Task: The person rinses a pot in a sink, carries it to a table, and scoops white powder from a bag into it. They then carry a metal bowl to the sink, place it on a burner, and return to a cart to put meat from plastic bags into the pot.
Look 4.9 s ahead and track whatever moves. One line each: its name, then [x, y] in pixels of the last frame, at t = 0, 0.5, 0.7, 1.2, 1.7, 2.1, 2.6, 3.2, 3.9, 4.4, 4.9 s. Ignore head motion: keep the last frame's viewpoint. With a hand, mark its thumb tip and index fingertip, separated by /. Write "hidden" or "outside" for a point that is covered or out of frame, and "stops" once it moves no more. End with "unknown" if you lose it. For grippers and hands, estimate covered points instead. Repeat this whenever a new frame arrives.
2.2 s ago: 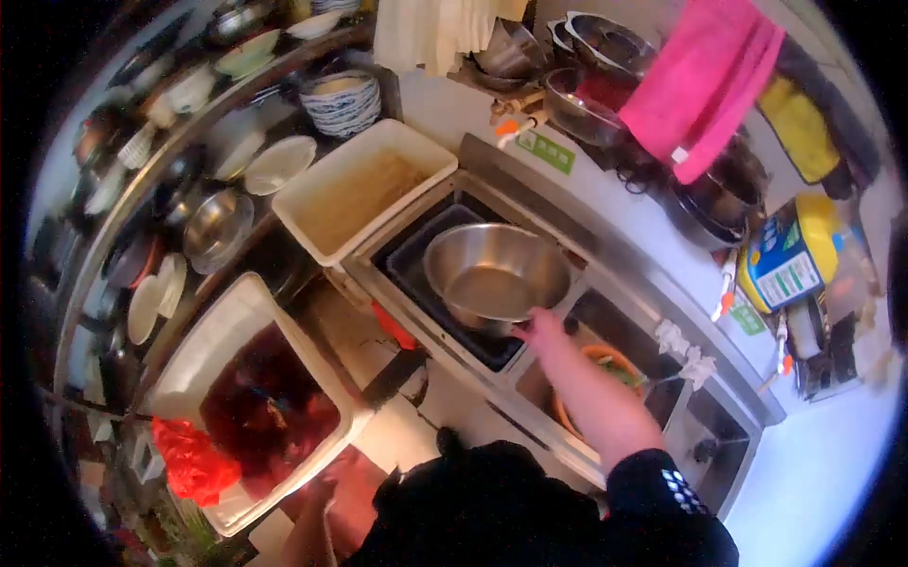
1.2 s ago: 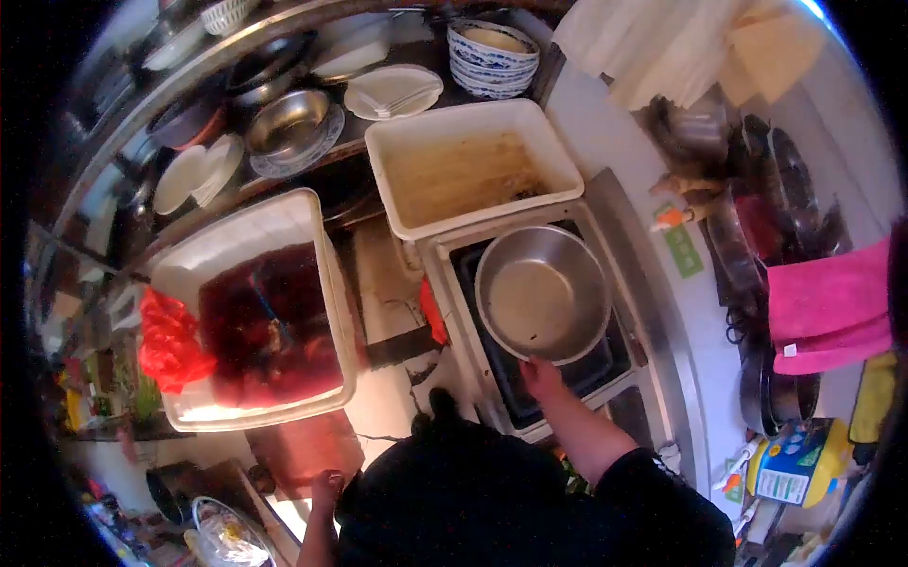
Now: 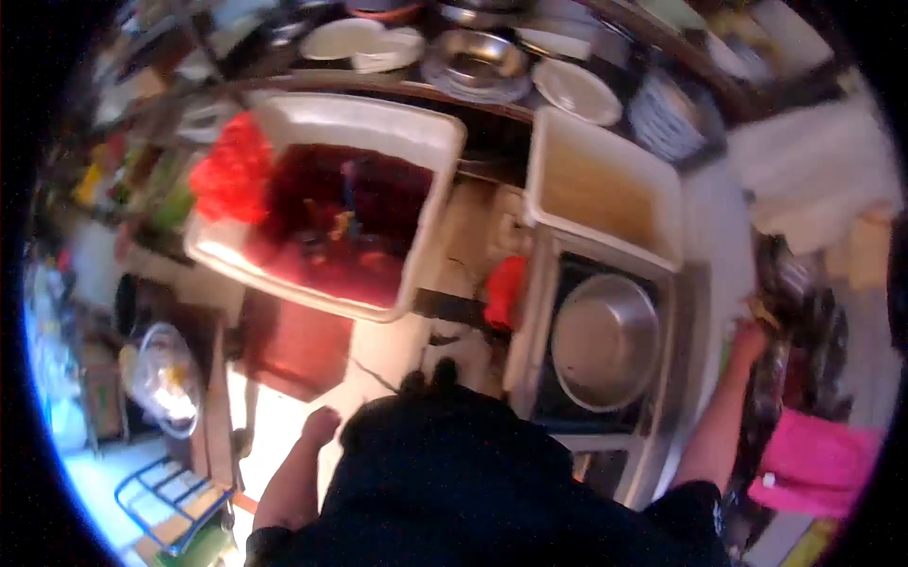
left hand: [335, 424]/[337, 427] [325, 413]/[327, 414] [334, 404]/[334, 405] [325, 424]/[323, 423] [339, 419]/[339, 418] [331, 437]/[329, 434] [339, 408]/[341, 404] [328, 430]/[327, 428] [237, 443]/[240, 447] [225, 427]/[230, 432] [178, 396]/[183, 399]
right hand: [739, 320]/[744, 323] [741, 322]/[744, 325] [733, 334]/[748, 332] [586, 409]/[579, 413] [573, 399]/[567, 401] [577, 425]/[581, 420] [573, 413]/[578, 406] [551, 394]/[548, 396] [451, 335]/[451, 337] [298, 277]/[303, 276] [174, 220]/[178, 219]

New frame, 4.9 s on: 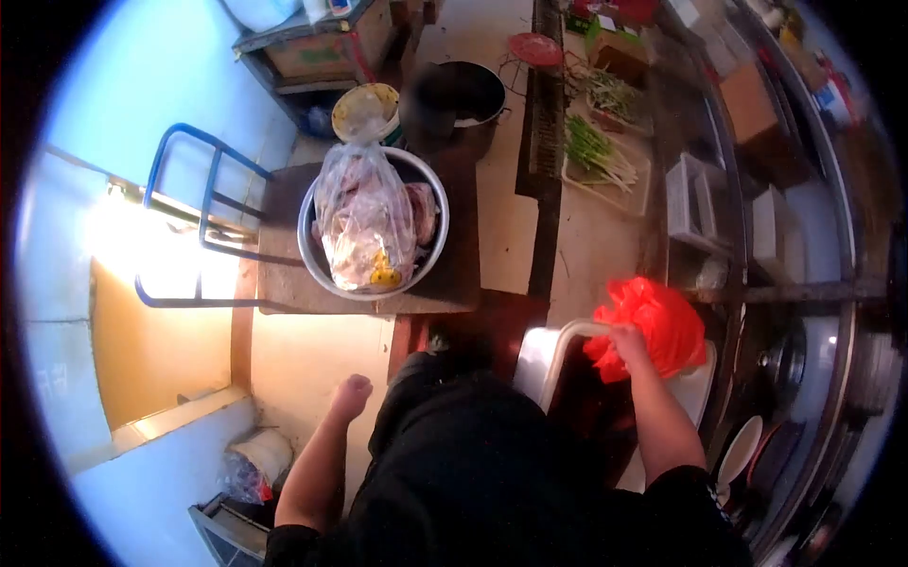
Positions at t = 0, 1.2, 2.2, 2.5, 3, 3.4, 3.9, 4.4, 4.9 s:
small clear bag with yellow label (dark red meat): hidden hidden [361, 207] [361, 207] [358, 209] [360, 206] [367, 201] [360, 193] [361, 181]
left hand: [369, 387]/[367, 386] [454, 265]/[450, 272] [381, 221]/[370, 221] [419, 243]/[420, 246] [416, 223]/[408, 227] [413, 212]/[409, 217] [390, 191]/[377, 196] [394, 181]/[386, 189] [362, 172]/[364, 184]
right hand: [610, 335]/[609, 333] [557, 113]/[557, 111] [390, 184]/[381, 186] [396, 200]/[381, 197] [379, 206]/[374, 203] [383, 193]/[385, 191] [400, 184]/[401, 181] [371, 171]/[380, 170] [345, 156]/[345, 161]

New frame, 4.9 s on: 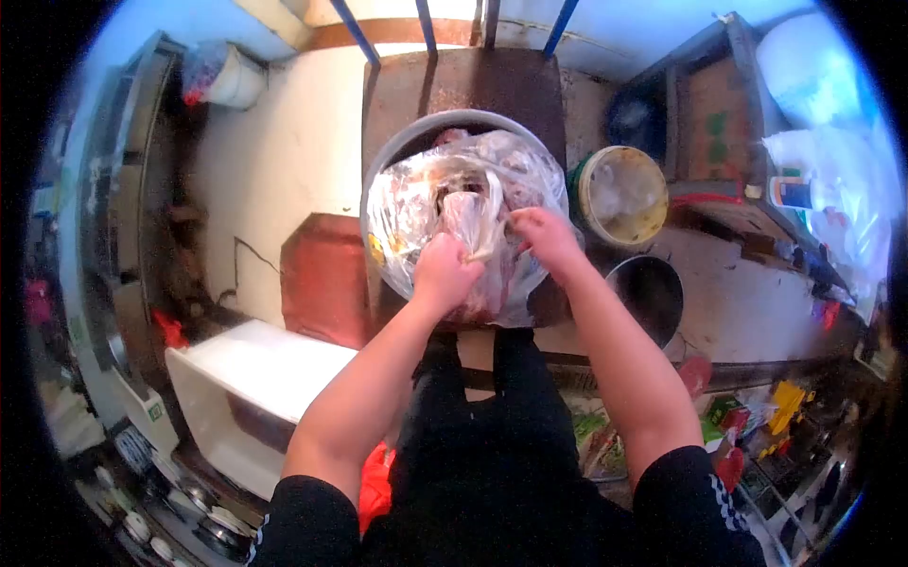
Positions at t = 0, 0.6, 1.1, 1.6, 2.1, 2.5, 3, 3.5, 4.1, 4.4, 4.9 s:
small clear bag with yellow label (dark red meat): [475, 248] [468, 285] [460, 311] [505, 321] [510, 324] [513, 344] [490, 365] [472, 379] [436, 392] [455, 383] [632, 413]
chunk of dark red meat: hidden hidden hidden hidden hidden hidden hidden [478, 429] [438, 445] [442, 456] [627, 502]
left hand: [478, 263]/[460, 263] [477, 304]/[455, 287] [429, 286]/[401, 281] [490, 301]/[465, 266] [476, 308]/[468, 294] [495, 344]/[472, 339] [538, 377]/[527, 387] [473, 389]/[474, 397] [457, 434]/[452, 452] [486, 501]/[473, 508] [823, 438]/[799, 439]
right hand: [513, 227]/[508, 223] [497, 255]/[492, 242] [526, 270]/[536, 249] [515, 298]/[544, 297] [548, 325]/[561, 313] [572, 335]/[578, 318] [540, 355]/[548, 327] [518, 325]/[505, 319] [463, 364]/[487, 334] [543, 318]/[537, 308] [654, 433]/[624, 409]

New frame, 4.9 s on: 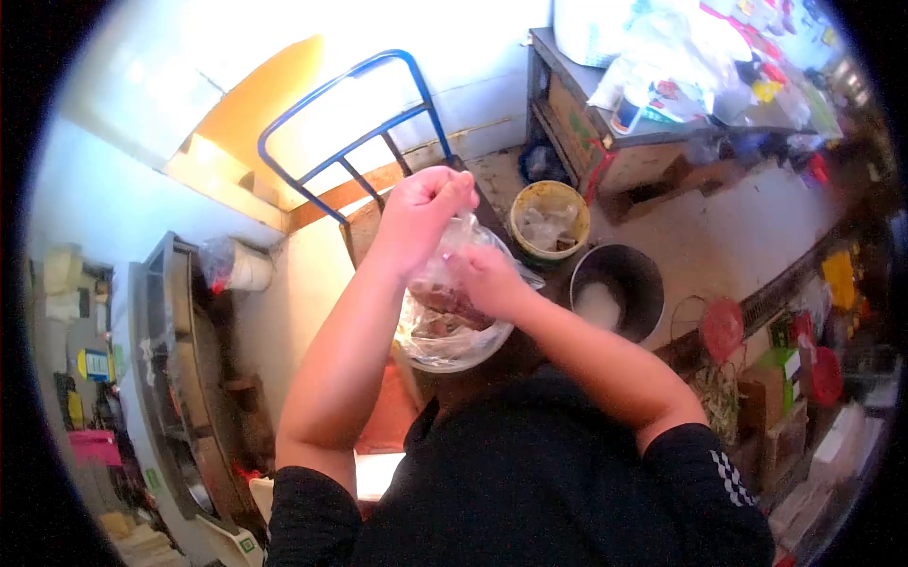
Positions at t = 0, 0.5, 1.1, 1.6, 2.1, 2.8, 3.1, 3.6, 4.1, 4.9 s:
small clear bag with yellow label (dark red meat): [451, 272] [599, 272] [633, 280] [632, 299] [629, 321] [624, 305] [623, 302] [618, 320] [634, 310] [593, 237]
chunk of dark red meat: [445, 295] [588, 287] [616, 287] [611, 311] [617, 318] [609, 302] [604, 308] [598, 322] [598, 317] [599, 309]
left hand: [470, 188]/[472, 202] [604, 271]/[595, 279] [642, 271]/[634, 269] [649, 277]/[649, 281] [661, 283]/[662, 283] [671, 284]/[673, 288] [673, 309]/[667, 312] [634, 275]/[620, 269] [662, 274]/[661, 279] [581, 290]/[577, 270]
right hand: [443, 263]/[448, 274] [637, 223]/[633, 247] [694, 236]/[688, 254] [697, 257]/[692, 274] [685, 282]/[678, 297] [678, 286]/[663, 290] [655, 291]/[648, 293] [659, 299]/[655, 296] [679, 289]/[675, 287] [611, 213]/[605, 222]

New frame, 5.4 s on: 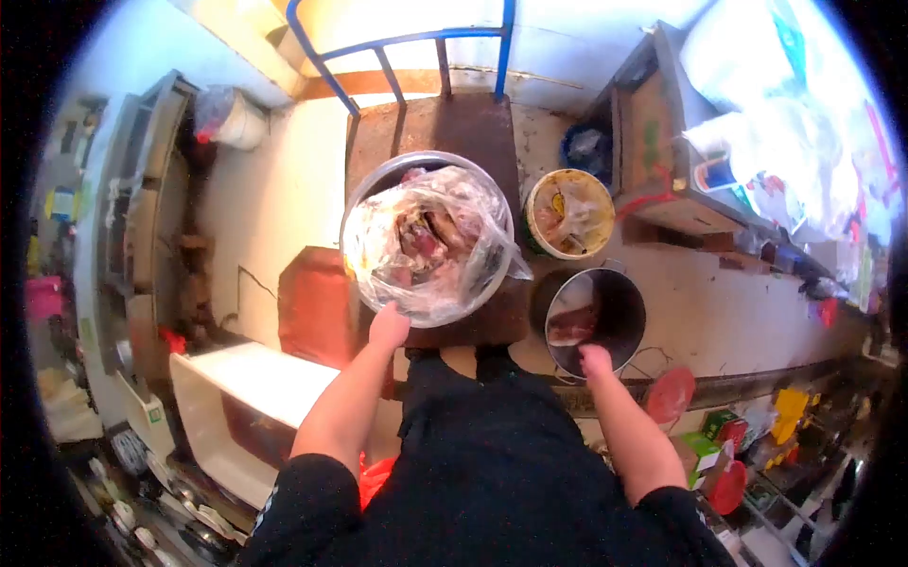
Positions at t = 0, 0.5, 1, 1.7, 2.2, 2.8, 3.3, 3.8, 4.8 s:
small clear bag with yellow label (pale meat): [372, 248] [372, 248] [368, 253] [370, 254] [365, 253] [374, 257] [426, 258] [423, 276] [468, 292]
left hand: [405, 316]/[400, 305] [354, 272]/[351, 272] [379, 267]/[373, 260] [377, 269]/[377, 273] [370, 263]/[373, 265] [380, 268]/[384, 271] [427, 271]/[424, 270] [415, 305]/[418, 288] [425, 251]/[429, 250]
right hand: [582, 348]/[580, 349] [584, 380]/[584, 381] [523, 354]/[525, 352] [532, 364]/[532, 365] [525, 369]/[526, 370] [522, 373]/[524, 374] [493, 342]/[498, 335] [427, 299]/[432, 283] [484, 284]/[481, 290]

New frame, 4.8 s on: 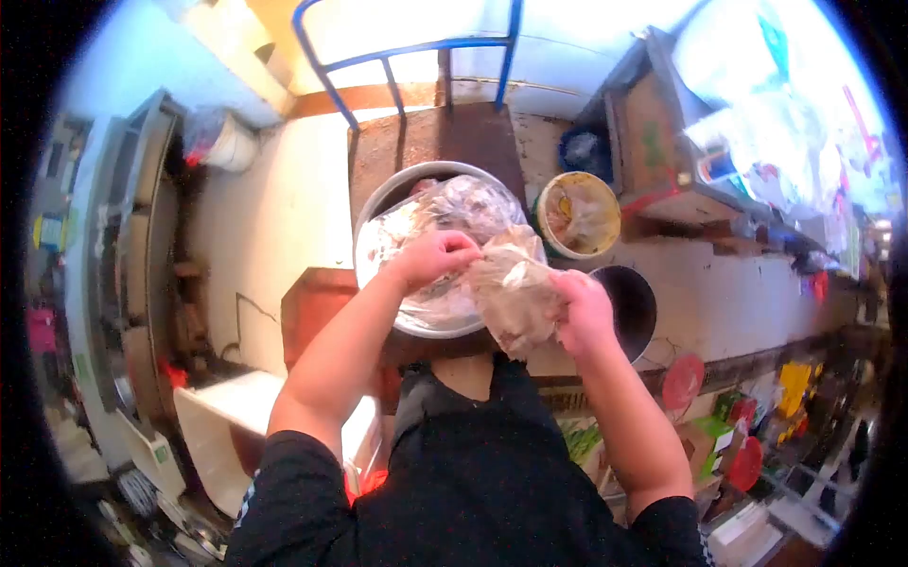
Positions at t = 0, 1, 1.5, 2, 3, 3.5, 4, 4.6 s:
small clear bag with yellow label (pale meat): [515, 293] [713, 356] [733, 356] [729, 350] [702, 330] [712, 332] [719, 335] [710, 332]
left hand: [479, 254]/[480, 254] [717, 327]/[711, 326] [748, 345]/[742, 340] [738, 319]/[730, 318] [646, 349]/[644, 343] [667, 339]/[661, 337] [687, 336]/[695, 323] [705, 329]/[705, 329]
right hand: [553, 279]/[549, 285] [738, 362]/[732, 356] [743, 385]/[740, 391] [756, 383]/[753, 383] [747, 346]/[744, 348] [756, 342]/[752, 344] [751, 338]/[743, 347] [712, 355]/[710, 360]

